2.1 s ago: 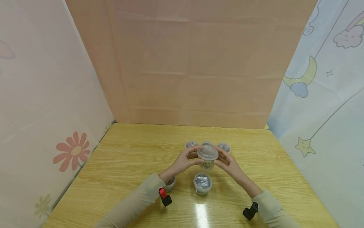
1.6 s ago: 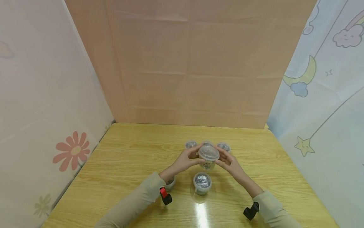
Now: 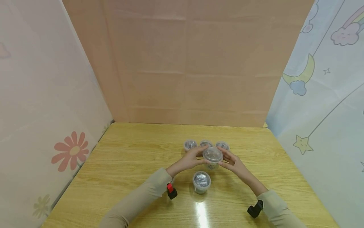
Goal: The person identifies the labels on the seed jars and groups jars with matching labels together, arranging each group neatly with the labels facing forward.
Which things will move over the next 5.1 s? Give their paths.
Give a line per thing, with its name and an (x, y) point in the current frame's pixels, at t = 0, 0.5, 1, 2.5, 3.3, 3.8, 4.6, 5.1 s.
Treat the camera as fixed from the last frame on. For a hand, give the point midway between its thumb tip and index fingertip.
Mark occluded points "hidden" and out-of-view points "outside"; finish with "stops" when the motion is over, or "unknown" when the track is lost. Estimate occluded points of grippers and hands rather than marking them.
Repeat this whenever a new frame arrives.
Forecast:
left hand: (213, 155) (216, 157) (217, 158) (217, 163) stops
right hand: (223, 156) (225, 157) (226, 159) (225, 162) (225, 164) (225, 162) (221, 163) (218, 163)

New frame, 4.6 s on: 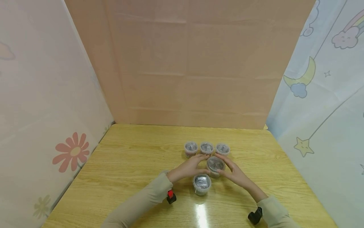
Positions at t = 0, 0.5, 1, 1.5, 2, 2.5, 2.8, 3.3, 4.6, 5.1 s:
right hand: (221, 165) (218, 165) (215, 167) (214, 169) (211, 168) (209, 168) (208, 169) (206, 169) (200, 170) (198, 170)

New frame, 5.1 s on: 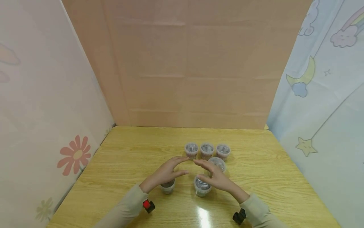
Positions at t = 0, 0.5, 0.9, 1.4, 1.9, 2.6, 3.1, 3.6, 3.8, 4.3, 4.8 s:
left hand: (191, 167) (188, 167) (187, 168) (183, 168) (180, 170) (177, 175) (175, 176) (173, 177) (173, 178) (171, 181) (170, 181)
right hand: (199, 171) (197, 172) (194, 171) (191, 172) (189, 173) (185, 176) (182, 178) (180, 180) (180, 180) (177, 182) (175, 182)

